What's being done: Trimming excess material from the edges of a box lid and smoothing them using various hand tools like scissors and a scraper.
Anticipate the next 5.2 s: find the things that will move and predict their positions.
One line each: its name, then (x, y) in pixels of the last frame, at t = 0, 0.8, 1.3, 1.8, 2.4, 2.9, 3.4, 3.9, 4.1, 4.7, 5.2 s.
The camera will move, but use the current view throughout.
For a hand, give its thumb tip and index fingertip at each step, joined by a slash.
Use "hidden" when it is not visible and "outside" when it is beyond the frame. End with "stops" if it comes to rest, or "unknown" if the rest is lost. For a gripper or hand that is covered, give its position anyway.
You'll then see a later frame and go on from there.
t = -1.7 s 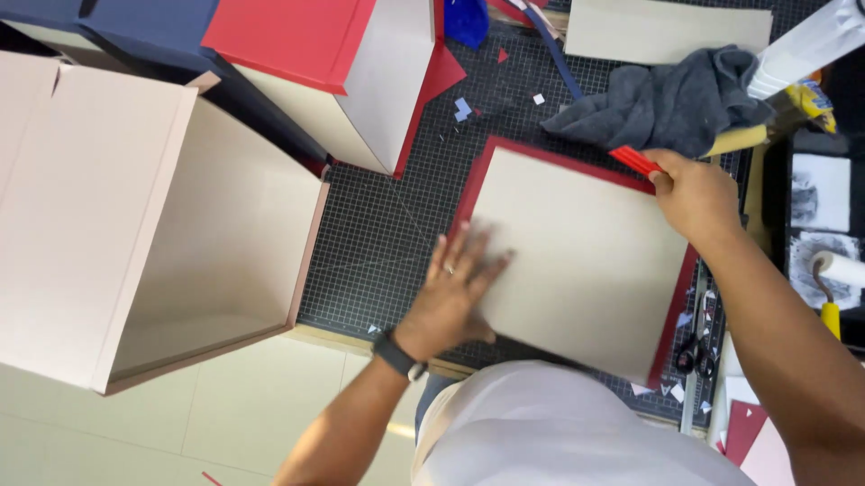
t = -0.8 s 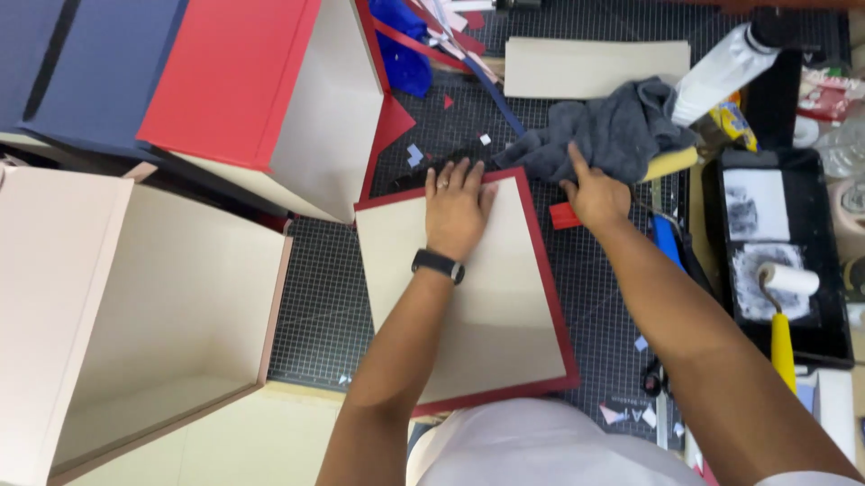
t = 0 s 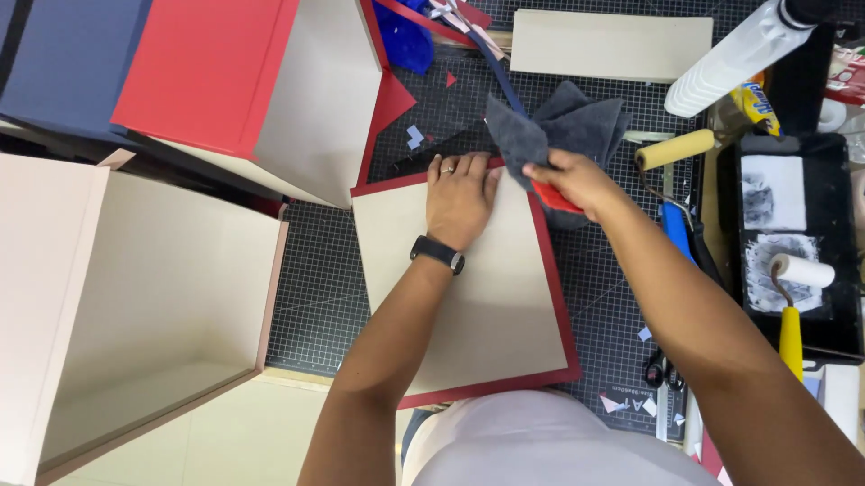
red plastic scraper: (557, 196) (567, 152) (557, 171) (582, 320) (625, 215) (558, 272) (558, 297) (564, 306) (576, 364) (576, 372) (581, 393)
dark gray cloth: (561, 142) (567, 131) (571, 136) (576, 216) (636, 170) (610, 157) stops
right hand: (520, 167)/(527, 157) (549, 110)/(554, 135) (542, 138)/(543, 155) (542, 287)/(554, 272) (637, 176)/(665, 169) (564, 281)/(560, 256) (571, 306)/(562, 287) (576, 316)/(566, 294) (589, 365)/(575, 356) (593, 374)/(577, 361) (610, 392)/(584, 391)

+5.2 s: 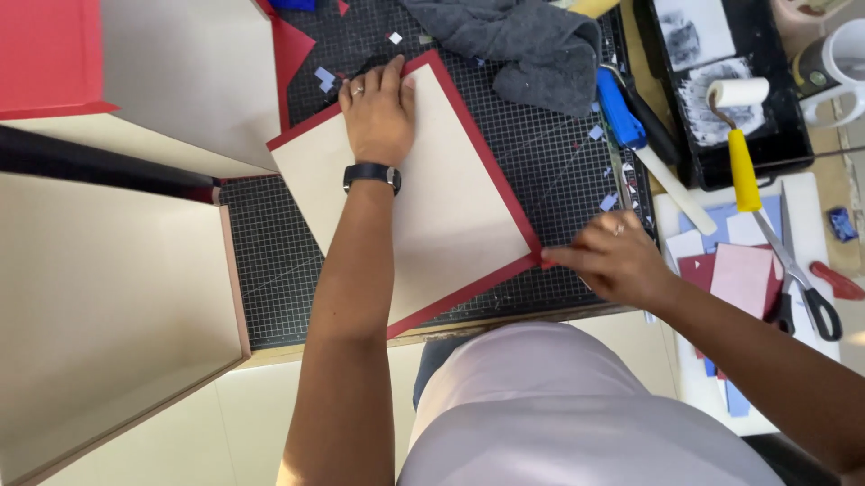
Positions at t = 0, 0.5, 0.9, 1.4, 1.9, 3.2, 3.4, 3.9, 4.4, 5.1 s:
red plastic scraper: (546, 259) (547, 248) (462, 114) (442, 65) (432, 39) (445, 62) (460, 89) (431, 46) (517, 201) (534, 192)
right hand: (574, 250)/(547, 255) (561, 243)/(545, 232) (475, 108)/(458, 110) (446, 73)/(435, 49) (438, 46)/(422, 22) (449, 65)/(437, 46) (466, 97)/(456, 79) (436, 47)/(423, 25) (543, 195)/(507, 193) (536, 202)/(528, 176)

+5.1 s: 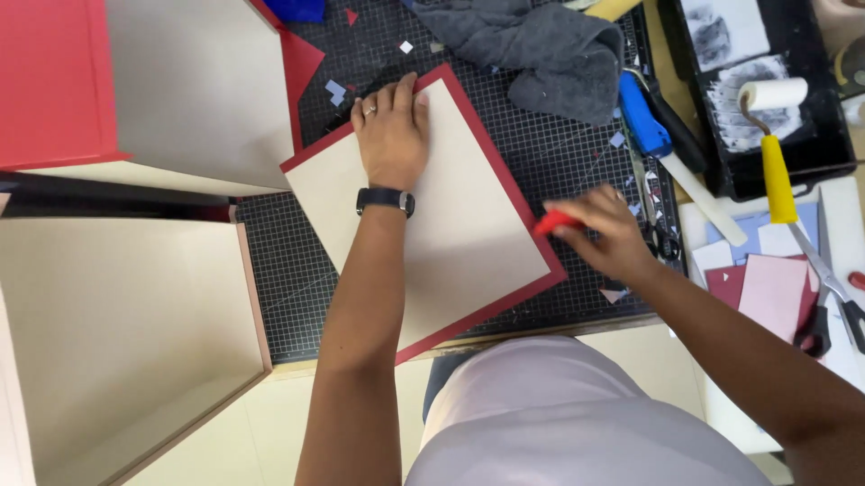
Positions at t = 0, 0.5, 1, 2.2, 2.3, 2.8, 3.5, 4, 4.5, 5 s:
red plastic scraper: (554, 221) (487, 111) (598, 232) (572, 229) (569, 229) (541, 175) (452, 27) (487, 66) (465, 33) (431, 9)
right hand: (556, 231)/(549, 206) (485, 120)/(477, 95) (586, 252)/(594, 220) (564, 232)/(574, 216) (562, 235)/(573, 217) (532, 182)/(548, 161) (456, 33)/(465, 25) (470, 70)/(479, 61) (448, 35)/(466, 27) (415, 15)/(437, 4)

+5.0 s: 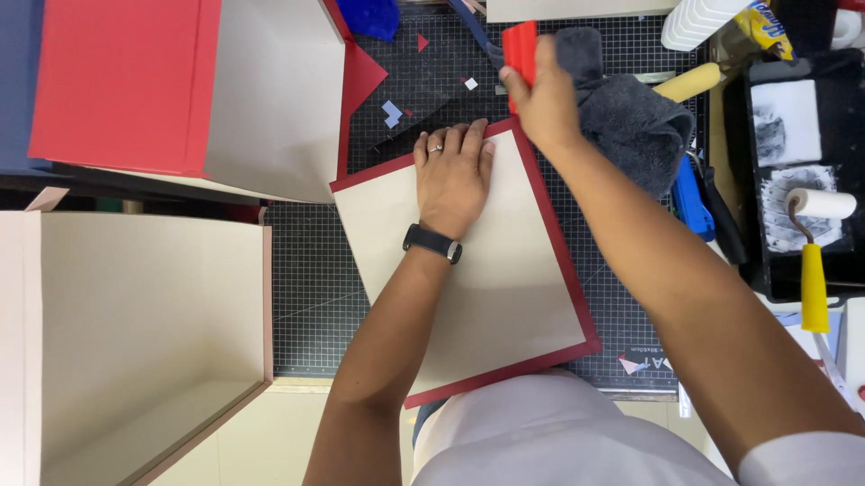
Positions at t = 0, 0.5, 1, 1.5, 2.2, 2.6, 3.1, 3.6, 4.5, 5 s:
cream box lid with dark red trim: (465, 262) (465, 262) (465, 262) (465, 262) (464, 262) (512, 256) (503, 282) (494, 259) (513, 263) (499, 245)
red plastic scraper: (519, 62) (534, 168) (536, 190) (653, 296) (676, 286) stops
small black-handled scissors: (685, 309) (685, 309) (685, 309) (685, 309) (685, 309) (685, 309) (685, 309) (685, 309) (697, 306) (735, 350)
left hand: (489, 145)/(481, 120) (489, 145)/(482, 119) (490, 147)/(483, 121) (479, 143)/(479, 111) (377, 302)/(347, 276) (275, 290)/(357, 236) (412, 243)/(425, 207) (453, 160)/(469, 144) (686, 214)/(690, 208) (665, 307)/(689, 283)
right hand: (503, 65)/(527, 59) (554, 163)/(541, 155) (570, 179)/(533, 173) (657, 313)/(660, 268) (570, 240)/(555, 229) (626, 308)/(625, 278) (575, 373)/(579, 359) (703, 308)/(713, 307) (680, 322)/(703, 321) (721, 379)/(740, 381)

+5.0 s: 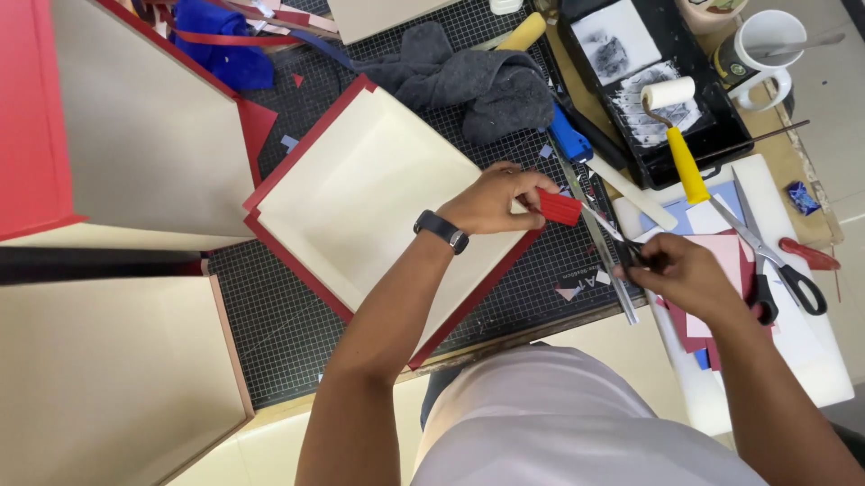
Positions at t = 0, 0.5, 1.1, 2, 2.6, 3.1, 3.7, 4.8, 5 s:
cream box lid with dark red trim: (389, 220) (390, 221) (389, 221) (386, 222) (386, 220) (393, 224) (439, 259) (449, 260) (447, 261)
small black-handled scissors: (624, 243) (570, 241) (574, 238) (547, 242) (539, 233) (525, 202) (492, 225) (390, 148) (381, 149)
left hand: (543, 224)/(555, 196) (540, 243)/(559, 185) (541, 245)/(561, 191) (524, 243)/(561, 186) (525, 241)/(559, 190) (386, 120)/(377, 56) (330, 192)/(325, 124) (351, 152)/(339, 119) (351, 154)/(336, 120)
right hand: (626, 274)/(644, 270) (586, 269)/(597, 257) (587, 266)/(596, 265) (541, 265)/(562, 246) (535, 258)/(552, 248) (513, 225)/(535, 218) (515, 244)/(525, 227) (416, 164)/(426, 149) (410, 161)/(417, 148)

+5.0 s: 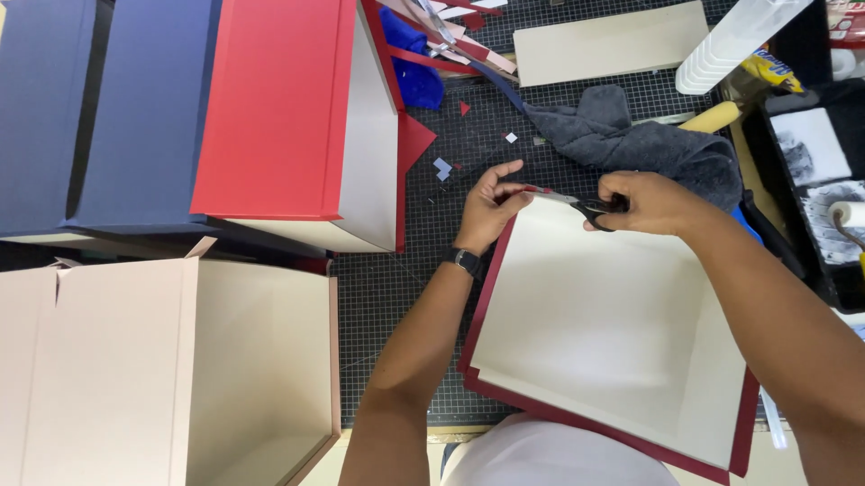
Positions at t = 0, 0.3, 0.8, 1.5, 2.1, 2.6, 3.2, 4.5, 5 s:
cream box lid with dark red trim: (612, 331) (612, 329) (610, 324) (540, 272) (572, 259) (571, 264) (600, 300) (566, 317) (546, 325)
small black-handled scissors: (578, 204) (575, 202) (584, 191) (659, 276) (760, 357) (732, 362) (711, 352) (741, 291) (729, 335)
left hand: (535, 198)/(526, 162) (533, 198)/(522, 162) (535, 202)/(505, 155) (593, 169)/(616, 130) (684, 289)/(749, 269) (706, 349)/(696, 342) (728, 373)/(730, 368) (677, 278)/(700, 255) (706, 300)/(709, 297)
right hand: (598, 221)/(607, 210) (598, 218)/(605, 212) (611, 209)/(615, 200) (664, 309)/(670, 303) (742, 391)/(757, 394) (723, 383)/(750, 374) (710, 375)/(736, 345) (713, 304)/(724, 310) (707, 353)/(727, 355)

